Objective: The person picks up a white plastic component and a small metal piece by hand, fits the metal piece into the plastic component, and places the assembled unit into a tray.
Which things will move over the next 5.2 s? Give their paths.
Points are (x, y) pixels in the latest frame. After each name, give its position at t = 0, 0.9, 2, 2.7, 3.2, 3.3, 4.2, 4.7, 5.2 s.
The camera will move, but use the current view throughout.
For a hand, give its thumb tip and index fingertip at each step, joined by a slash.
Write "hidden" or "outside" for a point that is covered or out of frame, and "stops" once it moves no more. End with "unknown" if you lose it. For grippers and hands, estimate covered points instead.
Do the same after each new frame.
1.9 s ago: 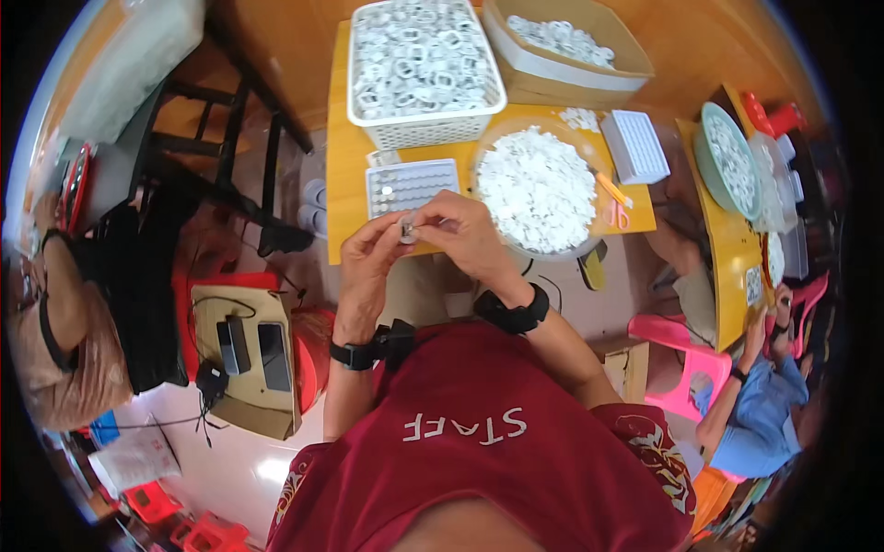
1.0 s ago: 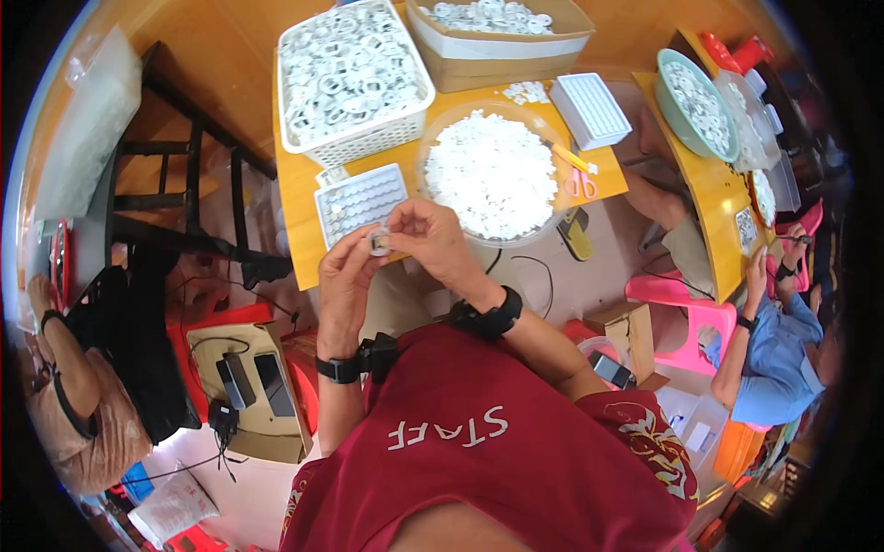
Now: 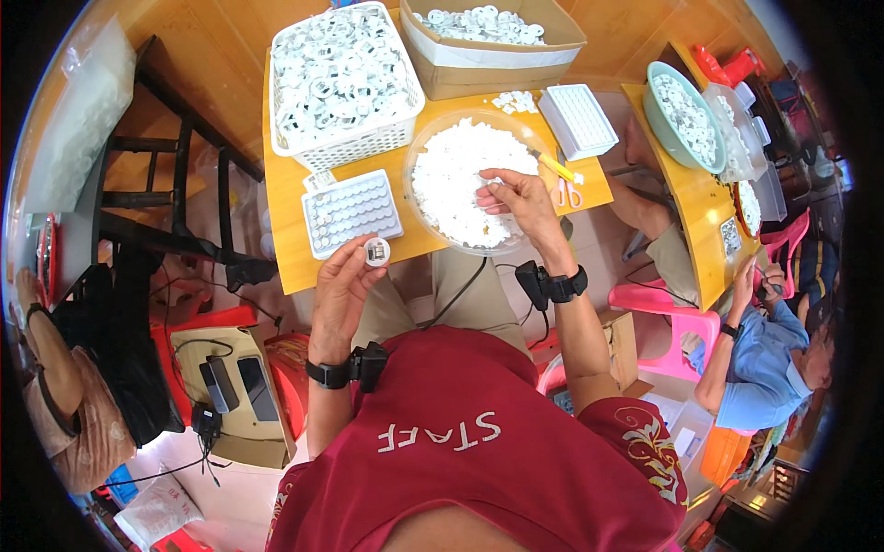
white round plastic housing: (377, 253) (391, 251) (415, 246) (413, 241) (414, 242) (413, 243) (412, 234) (415, 237) (408, 228)
small white plastic cover: (489, 185) (477, 192) (417, 242) hidden hidden hidden hidden hidden hidden
left hand: (357, 252)/(368, 236) (371, 247)/(384, 233) (406, 244)/(414, 229) (411, 239)/(413, 231) (412, 239)/(414, 232) (410, 239)/(412, 233) (409, 250)/(409, 220) (407, 253)/(414, 228) (409, 240)/(407, 222)
right hand: (491, 186)/(481, 179) (482, 198)/(478, 188) (427, 246)/(420, 241) (421, 241)/(421, 234) (422, 239)/(424, 235) (421, 241)/(423, 236) (417, 237)/(415, 219) stops

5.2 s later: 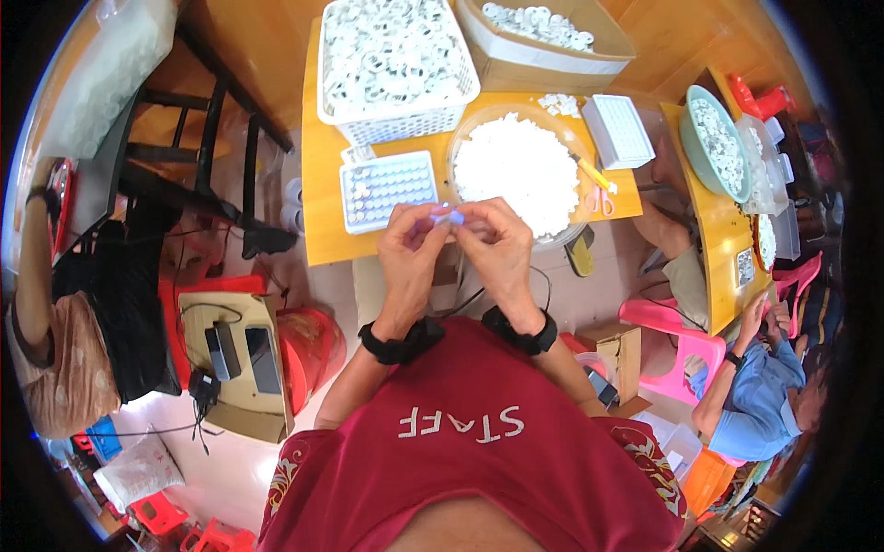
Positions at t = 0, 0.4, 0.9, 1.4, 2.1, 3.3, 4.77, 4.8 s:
white round plastic housing: (446, 215) (441, 228) (495, 179) hidden hidden hidden hidden hidden
white round plastic housing: hidden hidden hidden hidden (408, 79) (366, 247) (379, 236) (377, 236)
left hand: (446, 227)/(447, 209) (436, 232)/(438, 222) (432, 228)/(425, 198) (362, 229)/(359, 214) (354, 231)/(354, 217) (358, 256)/(365, 232) (367, 240)/(375, 223) (366, 239)/(373, 223)
right hand: (458, 226)/(459, 212) (451, 234)/(453, 222) (493, 189)/(495, 180) (482, 106)/(477, 98) (410, 77)/(405, 70) (389, 212)/(388, 207) (392, 237)/(385, 230) (391, 237)/(383, 229)

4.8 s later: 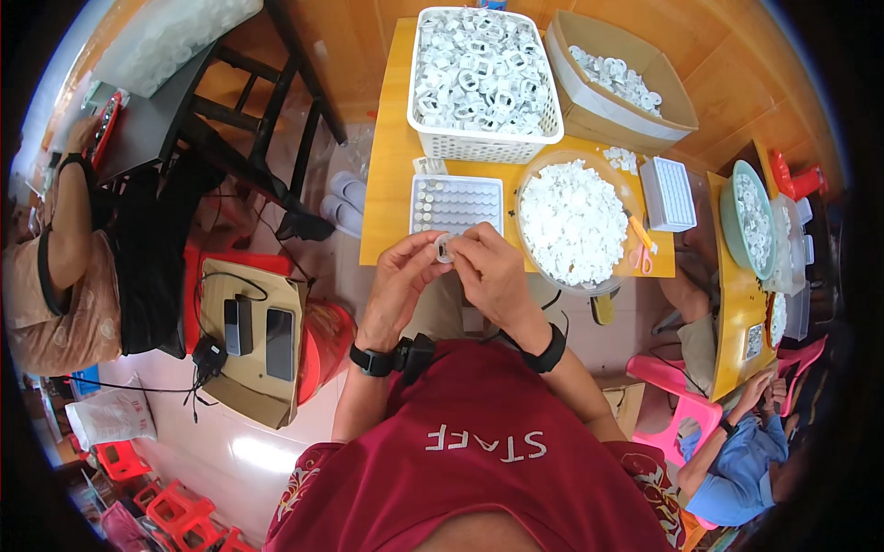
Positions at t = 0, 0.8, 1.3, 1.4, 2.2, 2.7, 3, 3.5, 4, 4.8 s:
white round plastic housing: (443, 248) (409, 249) (431, 245) (440, 245) (479, 247) (510, 255) (508, 255) (494, 254) (493, 260) (509, 262)
small white plastic cover: hidden hidden hidden hidden hidden hidden hidden hidden (572, 224) (551, 238)
left hand: (432, 249)/(441, 234) (390, 250)/(403, 236) (410, 245)/(424, 232) (422, 242)/(435, 229) (467, 242)/(478, 231) (500, 252)/(511, 242) (496, 249)/(508, 240) (480, 247)/(493, 238) (478, 252)/(490, 243) (494, 252)/(507, 245)
right hand: (458, 252)/(453, 243) (435, 208)/(434, 203) (460, 228)/(459, 222) (462, 242)/(460, 236) (493, 248)/(489, 240) (516, 253)/(520, 245) (514, 256)/(521, 248) (579, 234)/(581, 226) (577, 231)/(576, 222) (556, 248)/(552, 239)

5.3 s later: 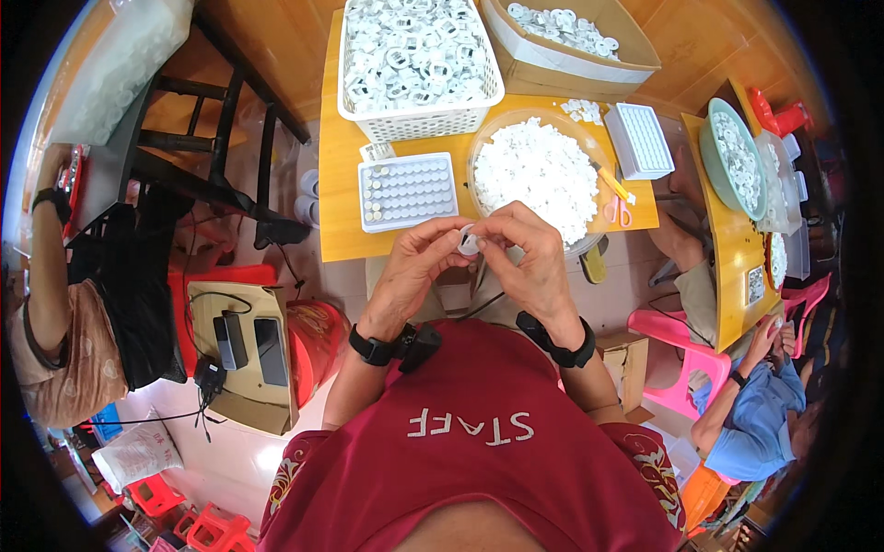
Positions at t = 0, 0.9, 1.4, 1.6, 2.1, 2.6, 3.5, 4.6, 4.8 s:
white round plastic housing: (468, 241) (472, 235) (471, 231) (469, 232) (474, 222) (476, 226) (480, 226) (454, 224) (449, 228)
left hand: (454, 234)/(470, 223) (468, 234)/(473, 221) (472, 231)/(474, 220) (472, 233)/(475, 223) (470, 236)/(472, 214) (464, 242)/(474, 215) (463, 235)/(480, 218) (448, 227)/(445, 213) (442, 230)/(441, 216)
right hand: (489, 240)/(479, 228) (485, 235)/(484, 221) (484, 232)/(482, 226) (481, 234)/(482, 229) (485, 222)/(485, 209) (480, 233)/(483, 211) (483, 233)/(488, 215) (465, 232)/(466, 219) (463, 240)/(463, 219)

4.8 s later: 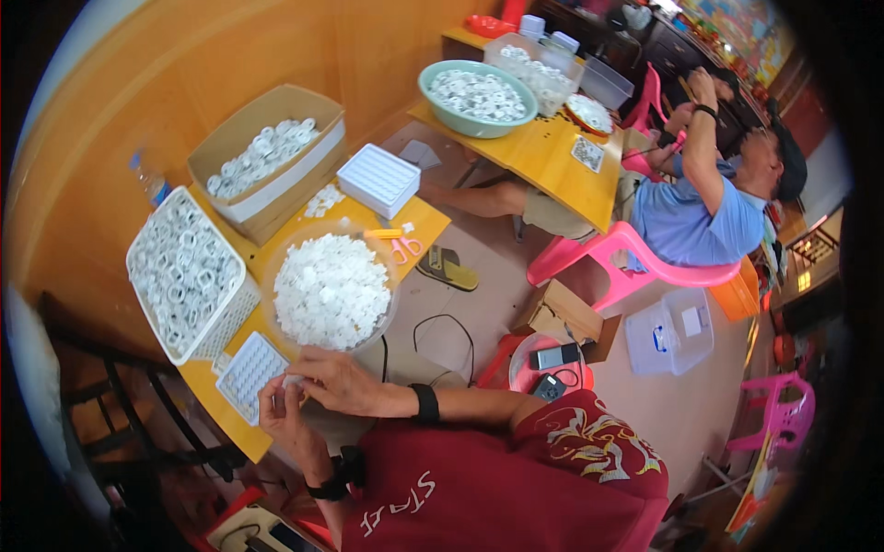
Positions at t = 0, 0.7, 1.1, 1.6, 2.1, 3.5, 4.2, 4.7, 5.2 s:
white round plastic housing: (293, 384) (297, 383) (299, 384) (227, 165) hidden hidden hidden hidden hidden
left hand: (292, 387)/(283, 379) (293, 385)/(286, 375) (298, 388)/(292, 380) (293, 391)/(275, 377) (227, 450)/(215, 451) (217, 433)/(232, 429) (230, 425)/(243, 423) (234, 431)/(227, 428) (239, 405)/(229, 393)
right hand: (305, 384)/(292, 371) (308, 379)/(296, 370) (309, 381)/(304, 375) (268, 161)/(261, 154) (434, 338)/(433, 342) (496, 419)/(491, 420) (480, 386)/(479, 391) (464, 371)/(471, 377) (223, 271)/(223, 263)

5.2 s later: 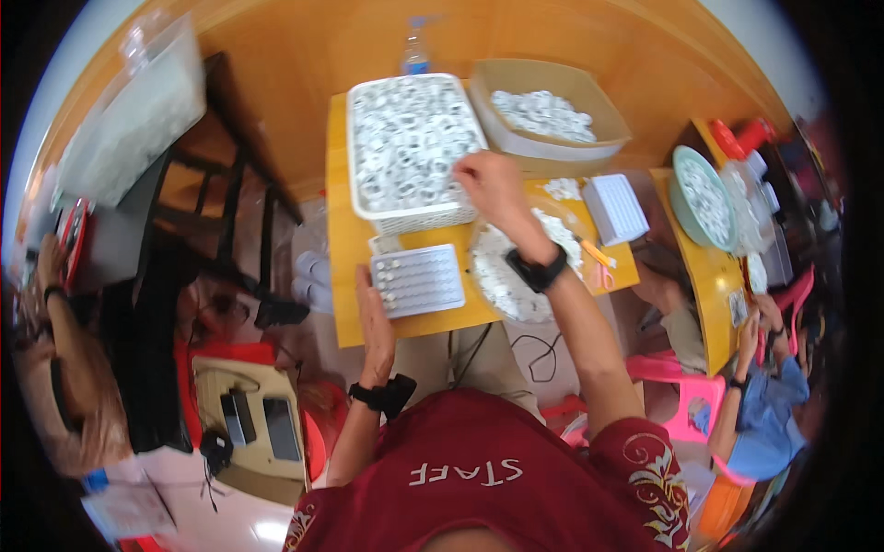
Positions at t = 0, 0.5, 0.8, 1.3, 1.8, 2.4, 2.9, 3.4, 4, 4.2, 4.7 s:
white round plastic housing: hidden hidden hidden hidden (435, 154) (421, 250) (435, 278) (345, 314) (367, 322) (375, 319) (399, 314)
silver button cell: hidden hidden hidden hidden hidden hidden hidden hidden (390, 270) (394, 272) (402, 312)
left hand: (361, 289)/(354, 271) (345, 277)/(357, 262) (326, 296)/(324, 278) (333, 311)/(329, 294) (357, 306)/(361, 289) (413, 254)/(420, 233) (411, 276)/(433, 256) (325, 319)/(338, 300) (350, 324)/(362, 311) (356, 320)/(369, 306) (383, 314)/(390, 302)
right hand: (458, 176)/(460, 169) (427, 177)/(425, 172) (414, 183)/(417, 171) (411, 173)/(411, 163) (436, 167)/(435, 151) (439, 262)/(431, 241) (433, 295)/(427, 264) (456, 294)/(454, 276) (399, 274)/(398, 271) (401, 275)/(399, 269) (413, 314)/(410, 308)

